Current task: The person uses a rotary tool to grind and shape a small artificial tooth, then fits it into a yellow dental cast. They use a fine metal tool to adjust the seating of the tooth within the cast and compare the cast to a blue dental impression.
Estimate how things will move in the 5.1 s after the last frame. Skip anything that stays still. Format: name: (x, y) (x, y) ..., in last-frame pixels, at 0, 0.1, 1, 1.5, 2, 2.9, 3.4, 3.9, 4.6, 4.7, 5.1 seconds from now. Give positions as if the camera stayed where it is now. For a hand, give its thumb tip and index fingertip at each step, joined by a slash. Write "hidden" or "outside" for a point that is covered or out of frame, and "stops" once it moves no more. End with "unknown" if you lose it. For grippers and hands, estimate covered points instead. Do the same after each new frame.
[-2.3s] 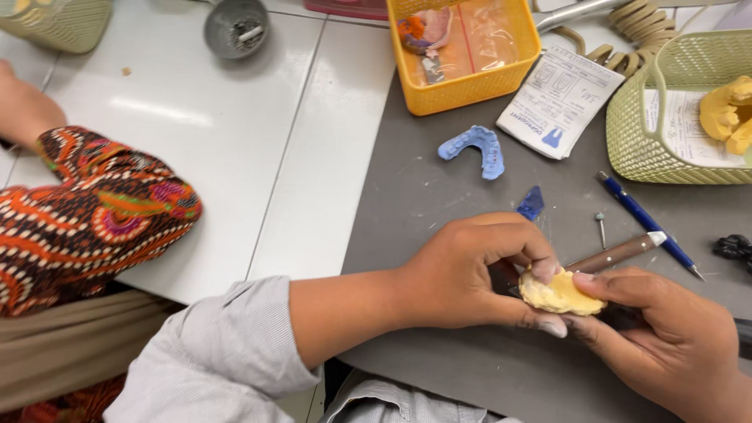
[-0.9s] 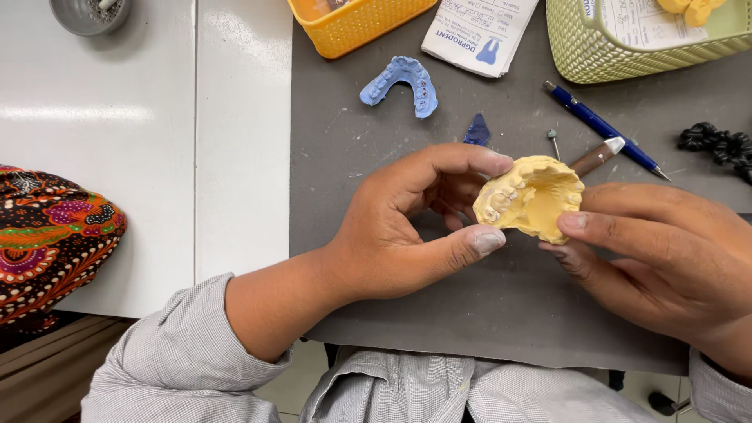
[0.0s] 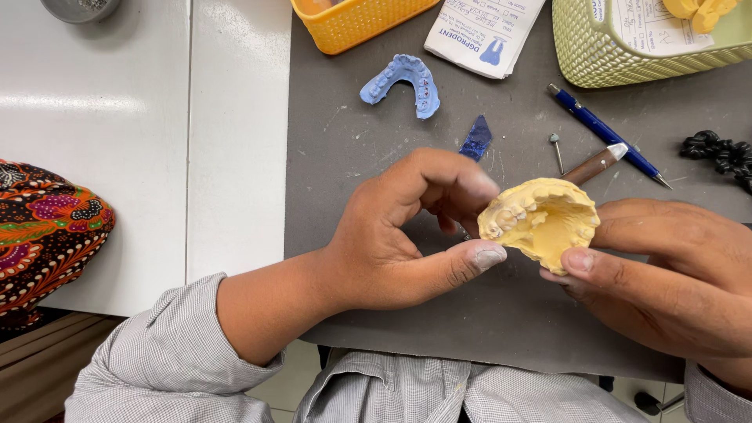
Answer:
yellow dental cast: (541, 221) (541, 219) (466, 176) (443, 192) (427, 190) (435, 211) (435, 211) (435, 211) (435, 211) (435, 211) (424, 197)
wooden-handled plaster knife: (584, 172) (584, 172) (584, 172) (584, 172) (584, 172) (584, 172) (584, 172) (584, 172) (584, 172) (584, 172) (526, 202)
left hand: (490, 258)/(480, 190) (487, 264)/(494, 168) (465, 233)/(452, 148) (455, 181)/(461, 163) (450, 198)/(438, 174) (253, 23)/(263, 46) (261, 28)/(264, 47) (185, 5)/(198, 29) (475, 276)/(508, 164) (456, 260)/(490, 151) (449, 221)/(449, 130)
right hand: (560, 268)/(569, 239) (559, 263)/(565, 228) (560, 259)/(577, 214) (559, 265)/(559, 238) outside/(734, 132) outside outside outside (580, 236)/(539, 188) (579, 230)/(544, 188) (566, 241)/(530, 199)

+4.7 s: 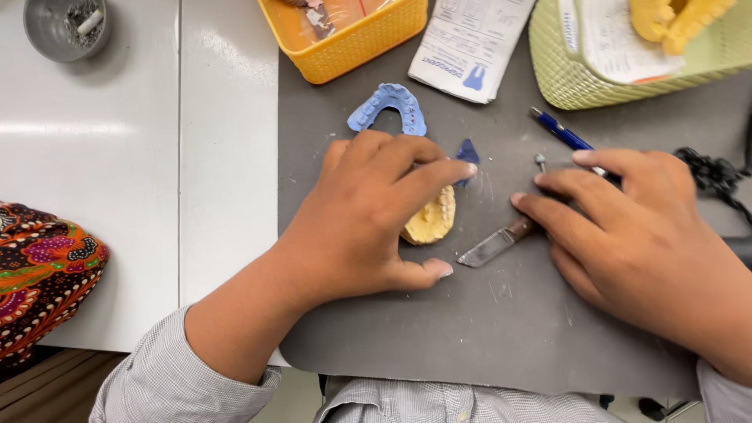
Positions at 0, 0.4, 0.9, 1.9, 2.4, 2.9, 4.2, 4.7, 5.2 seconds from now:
yellow dental cast: (428, 215) (408, 210) (375, 172) (387, 187) (389, 189) (385, 192) (388, 171) (329, 76) (364, 131)
blue dental cast: (389, 107) (389, 107) (389, 107) (389, 107) (389, 107) (389, 107) (389, 107) (389, 107) (440, 120)
wooden-handled plaster knife: (517, 230) (510, 228) (525, 233) (541, 249) (545, 248) (543, 249) (529, 237) (514, 245) (514, 245)
left hand: (438, 268)/(464, 172) (428, 235)/(425, 153) (397, 199)/(379, 118) (360, 183)/(390, 131) (369, 183)/(402, 143) (368, 191)/(399, 156) (362, 186)/(385, 108) (342, 148)/(302, 41) (292, 130)/(339, 72)
right hand: (556, 236)/(522, 198) (546, 244)/(511, 206) (544, 244)/(519, 212) (560, 265)/(538, 229) (562, 266)/(542, 228) (558, 266)/(540, 230) (543, 256)/(526, 210) (501, 187)/(510, 160) (443, 136)/(474, 107)

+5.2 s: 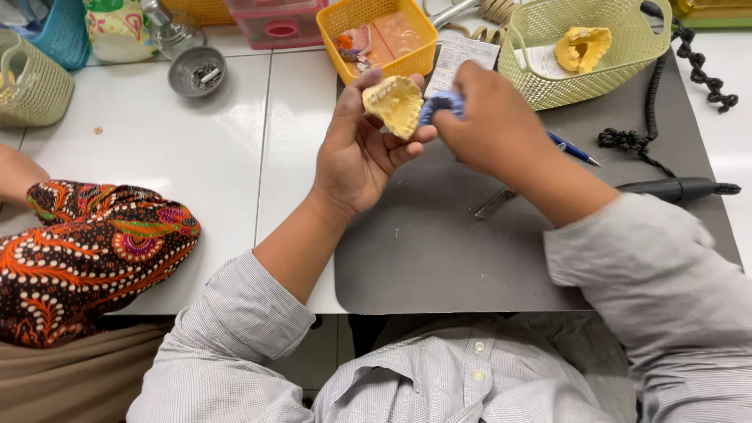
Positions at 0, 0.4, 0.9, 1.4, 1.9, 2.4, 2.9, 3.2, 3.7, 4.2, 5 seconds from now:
yellow dental cast: (394, 106) (425, 119) (427, 135) (417, 123) (435, 139) (437, 140) (435, 135) (436, 133) (432, 130) (422, 140) (430, 141)
blue dental cast: (442, 106) (516, 112) (476, 144) (475, 143) (463, 162) (467, 164) (463, 158) (466, 161) (457, 167) (438, 183) (445, 189)
left hand: (354, 93)/(380, 66) (402, 126)/(422, 83) (413, 147)/(427, 106) (406, 134)/(419, 97) (427, 158)/(432, 112) (430, 165)/(435, 116) (432, 159)/(434, 109) (430, 161)/(435, 111) (422, 154)/(433, 99) (437, 176)/(432, 115) (437, 173)/(441, 124)
right hand: (444, 111)/(463, 93) (533, 110)/(510, 72) (487, 131)/(468, 97) (471, 140)/(468, 103) (453, 183)/(471, 115) (456, 188)/(476, 122) (456, 169)/(469, 110) (459, 173)/(472, 117) (446, 181)/(466, 132) (456, 179)/(466, 141) (469, 178)/(491, 125)

